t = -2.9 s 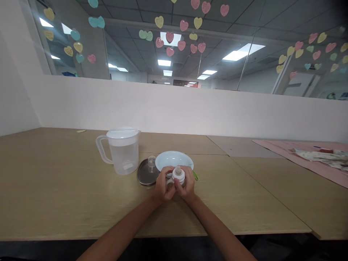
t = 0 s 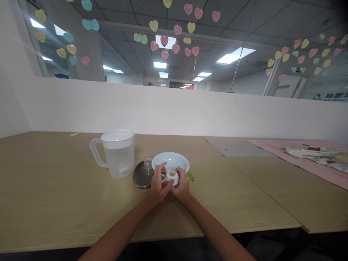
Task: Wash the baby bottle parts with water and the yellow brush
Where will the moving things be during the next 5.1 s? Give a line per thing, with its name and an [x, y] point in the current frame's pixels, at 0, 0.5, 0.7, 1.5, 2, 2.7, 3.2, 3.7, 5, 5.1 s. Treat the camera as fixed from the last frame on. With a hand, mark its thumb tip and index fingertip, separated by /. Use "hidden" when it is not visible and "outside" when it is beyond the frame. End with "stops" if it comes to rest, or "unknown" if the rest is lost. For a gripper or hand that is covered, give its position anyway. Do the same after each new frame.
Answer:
clear plastic bottle cap: [148, 165] [148, 165] [148, 165] [148, 165] [148, 165] [148, 165] [149, 165] hidden [161, 168] [168, 172]
left hand: [171, 179]/[166, 164] [171, 180]/[166, 165] [169, 179]/[166, 166] [169, 179]/[168, 167] [171, 180]/[170, 169] [172, 179]/[169, 168] [152, 164]/[153, 159] unknown

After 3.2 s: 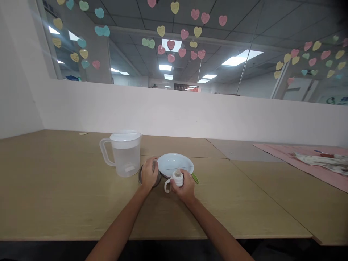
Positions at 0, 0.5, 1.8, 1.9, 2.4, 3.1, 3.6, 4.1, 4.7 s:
clear plastic bottle cap: [154, 165] hidden [167, 168] [174, 172] [178, 173] stops
right hand: [172, 181]/[178, 172] [172, 181]/[178, 172] [171, 180]/[175, 172] [172, 180]/[176, 171] [173, 181]/[182, 167] stops

